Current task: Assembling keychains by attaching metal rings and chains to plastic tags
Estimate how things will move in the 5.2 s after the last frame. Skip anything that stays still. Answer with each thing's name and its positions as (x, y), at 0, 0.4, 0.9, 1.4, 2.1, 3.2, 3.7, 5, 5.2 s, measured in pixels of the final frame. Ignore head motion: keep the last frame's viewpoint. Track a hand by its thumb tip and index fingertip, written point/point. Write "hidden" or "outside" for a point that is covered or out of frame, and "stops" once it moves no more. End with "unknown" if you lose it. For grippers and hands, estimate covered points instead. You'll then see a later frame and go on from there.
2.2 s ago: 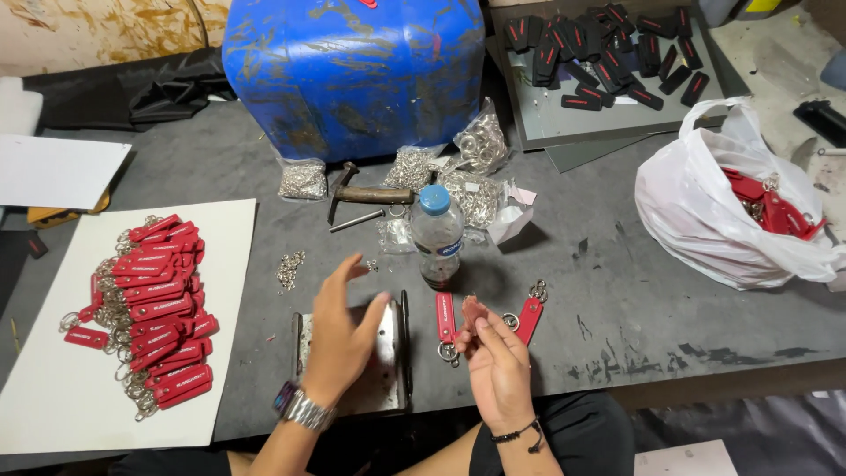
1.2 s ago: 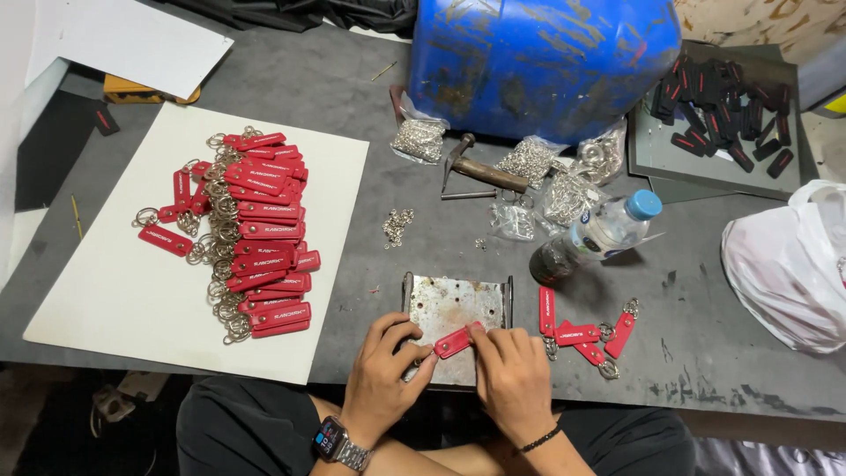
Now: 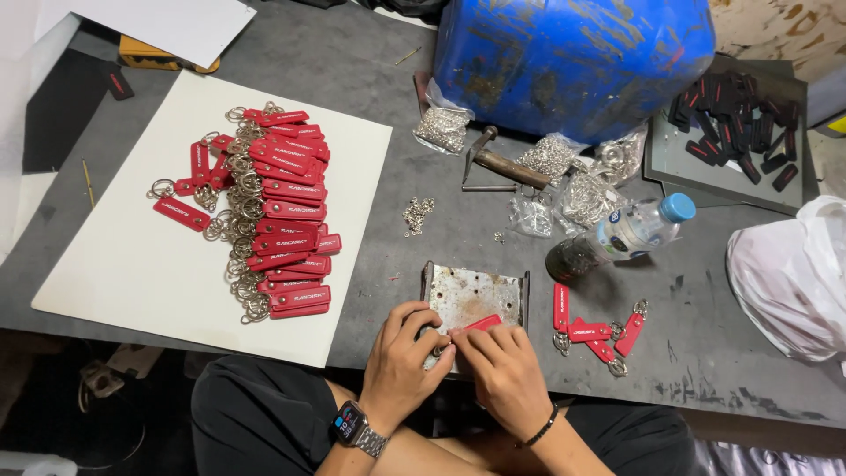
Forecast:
left hand: (448, 347)/(442, 346) (449, 348)/(442, 350) (445, 347)/(439, 349) (445, 348)/(440, 348) (444, 349)/(435, 354) (443, 348)/(440, 348) (447, 349)/(439, 349) (448, 344)/(449, 328) (451, 346)/(448, 329)
right hand: (465, 356)/(453, 330) (482, 344)/(476, 318) (468, 376)/(461, 346) (477, 363)/(473, 336) (471, 350)/(461, 319) (494, 334)/(488, 309) (453, 378)/(449, 353) (497, 343)/(494, 319) (482, 342)/(475, 319)

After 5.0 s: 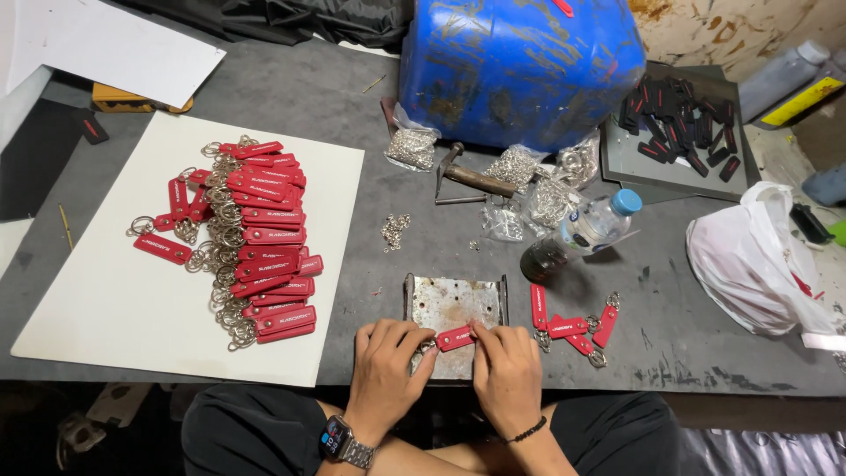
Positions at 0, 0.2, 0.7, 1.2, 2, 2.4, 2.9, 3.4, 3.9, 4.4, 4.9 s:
small pinkish cloth scrap: hidden hidden (457, 319) hidden hidden hidden hidden hidden hidden hidden (519, 338)
right hand: (479, 346)/(473, 323) (464, 346)/(456, 325) (467, 343)/(458, 316) (458, 349)/(449, 324) (462, 367)/(455, 333) (452, 369)/(444, 340) (464, 343)/(458, 318) (462, 335)/(453, 314) (455, 348)/(444, 323) (448, 374)/(444, 345) (524, 358)/(523, 340)

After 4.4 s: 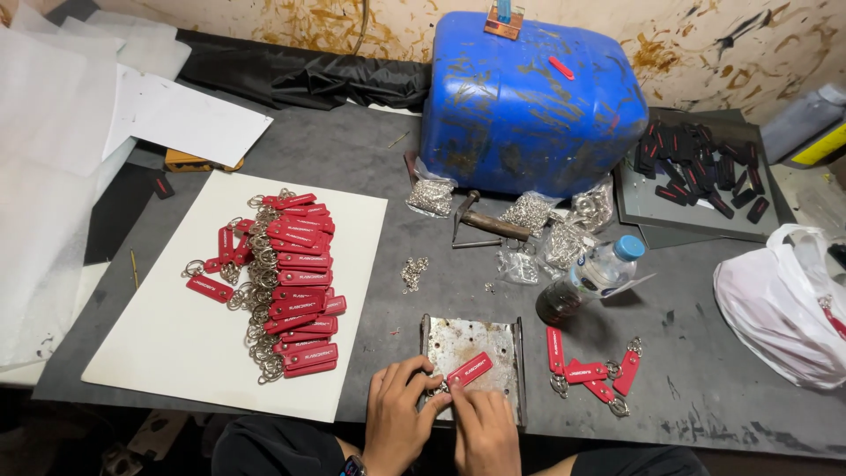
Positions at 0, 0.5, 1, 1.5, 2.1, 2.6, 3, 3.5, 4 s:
red tag keychain with metal ring: (465, 373) (474, 373) (473, 370) (490, 395) (490, 414) (483, 415) (462, 403) (461, 399) (468, 405)
small pinkish cloth scrap: hidden (531, 381) (537, 394) (526, 398) (501, 387) (504, 389) (507, 392) (508, 393) (514, 385)
left hand: (447, 397)/(439, 387) (452, 395)/(451, 377) (452, 391)/(447, 381) (463, 417)/(467, 403) (468, 437)/(477, 423) (457, 438)/(456, 425) (441, 434)/(438, 419) (441, 432)/(437, 415) (451, 434)/(451, 421)
right hand: (458, 415)/(452, 385) (537, 401)/(535, 382) (540, 414)/(538, 396) (530, 419)/(526, 396) (511, 406)/(503, 384) (514, 411)/(504, 388) (516, 414)/(505, 393) (515, 416)/(506, 393) (527, 403)/(515, 384)

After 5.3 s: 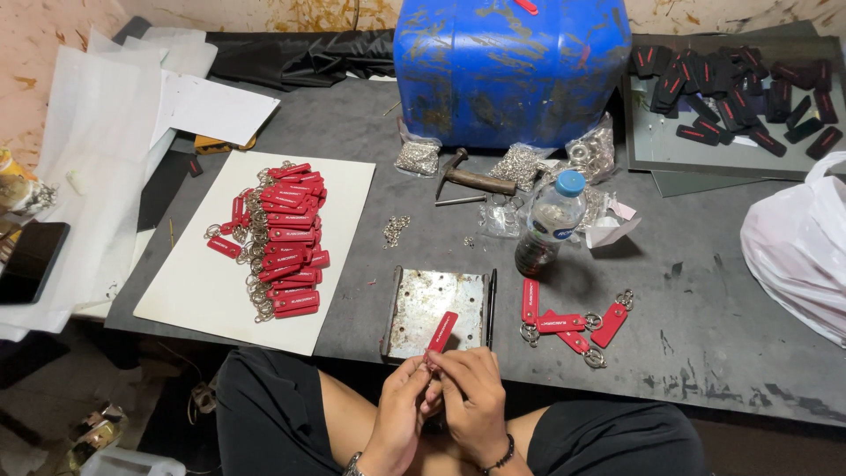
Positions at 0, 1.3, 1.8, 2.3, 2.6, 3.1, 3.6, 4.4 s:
red tag keychain with metal ring: (440, 336) (439, 308) (439, 308) (439, 308) (437, 310) (434, 324) (437, 329) (420, 327)
small pinkish cloth scrap: (430, 358) (481, 328) (485, 337) (519, 330) (501, 332) (489, 335) (479, 334) (434, 311)
left hand: (425, 369)/(443, 361) (480, 346)/(483, 326) (467, 343)/(469, 348) (473, 352)/(463, 373) (430, 338)/(412, 312) (415, 347)/(414, 328) (417, 344)/(418, 331) (410, 348)/(409, 333)
right hand: (441, 376)/(429, 358) (488, 347)/(480, 333) (498, 350)/(486, 338) (529, 345)/(521, 327) (512, 348)/(503, 333) (500, 348)/(492, 337) (484, 346)/(486, 329) (440, 329)/(437, 307)

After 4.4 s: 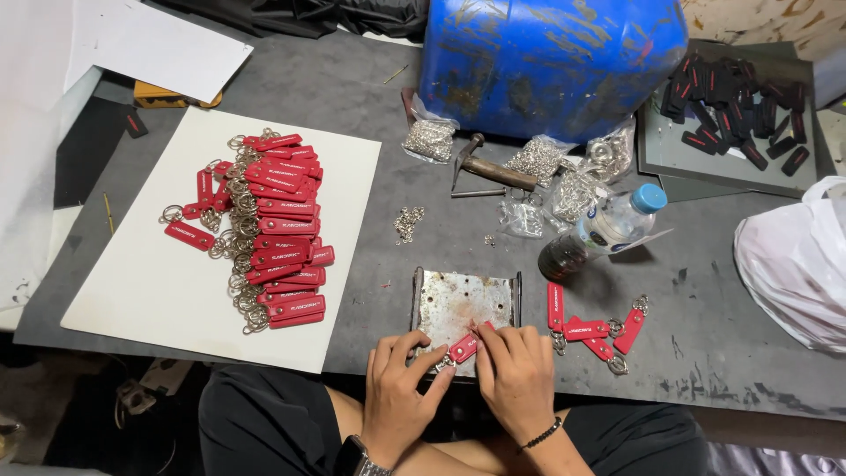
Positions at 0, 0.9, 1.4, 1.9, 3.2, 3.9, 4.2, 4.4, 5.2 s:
red tag keychain with metal ring: (464, 346) (461, 347) (464, 339) (463, 337) (463, 337) (475, 341) (475, 345) (476, 345) (398, 335)
small pinkish cloth scrap: (475, 327) (482, 328) hidden hidden hidden hidden (497, 323) (519, 317) (549, 350)
left hand: (450, 370)/(446, 351) (450, 368)/(443, 351) (450, 369)/(441, 352) (450, 370)/(443, 352) (451, 369)/(443, 352) (460, 373)/(452, 353) (462, 374)/(453, 355) (462, 375)/(454, 355) (368, 350)/(371, 337)
right hand: (480, 346)/(479, 323) (488, 341)/(487, 323) (458, 374)/(456, 355) (466, 352)/(462, 337) (464, 346)/(460, 336) (467, 371)/(461, 356) (506, 324)/(503, 318) (535, 323)/(527, 314) (561, 360)/(560, 352)

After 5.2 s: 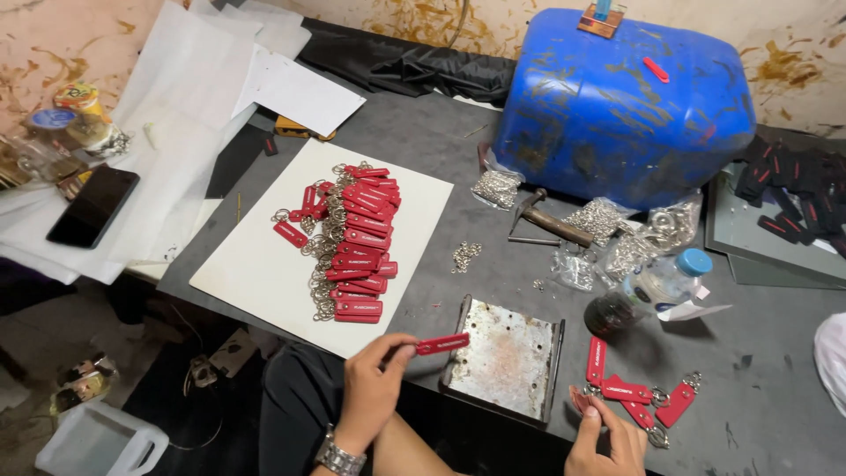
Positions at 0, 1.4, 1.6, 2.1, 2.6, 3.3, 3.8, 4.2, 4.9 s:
clear plastic bottle with blue cap: (644, 292) (644, 292) (644, 292) (644, 292) (644, 292) (647, 292) (562, 336) (566, 336) (643, 280)
small pinkish cloth scrap: (579, 399) (528, 398) (541, 397) (572, 392) (592, 380) (644, 384) (634, 384) (631, 384) (673, 385)
left hand: (410, 353)/(414, 342) (524, 394)/(531, 387) (543, 396)/(548, 380) (583, 391)/(592, 381) (593, 359)/(592, 347) (669, 325)/(661, 271) (556, 342)/(600, 317) (557, 342)/(612, 319) (670, 321)/(657, 271)
right hand: (590, 412)/(590, 403) (537, 411)/(526, 397) (546, 409)/(531, 395) (569, 400)/(553, 376) (600, 393)/(584, 373) (650, 396)/(637, 376) (640, 395)/(629, 375) (632, 394)/(624, 375) (678, 397)/(666, 379)

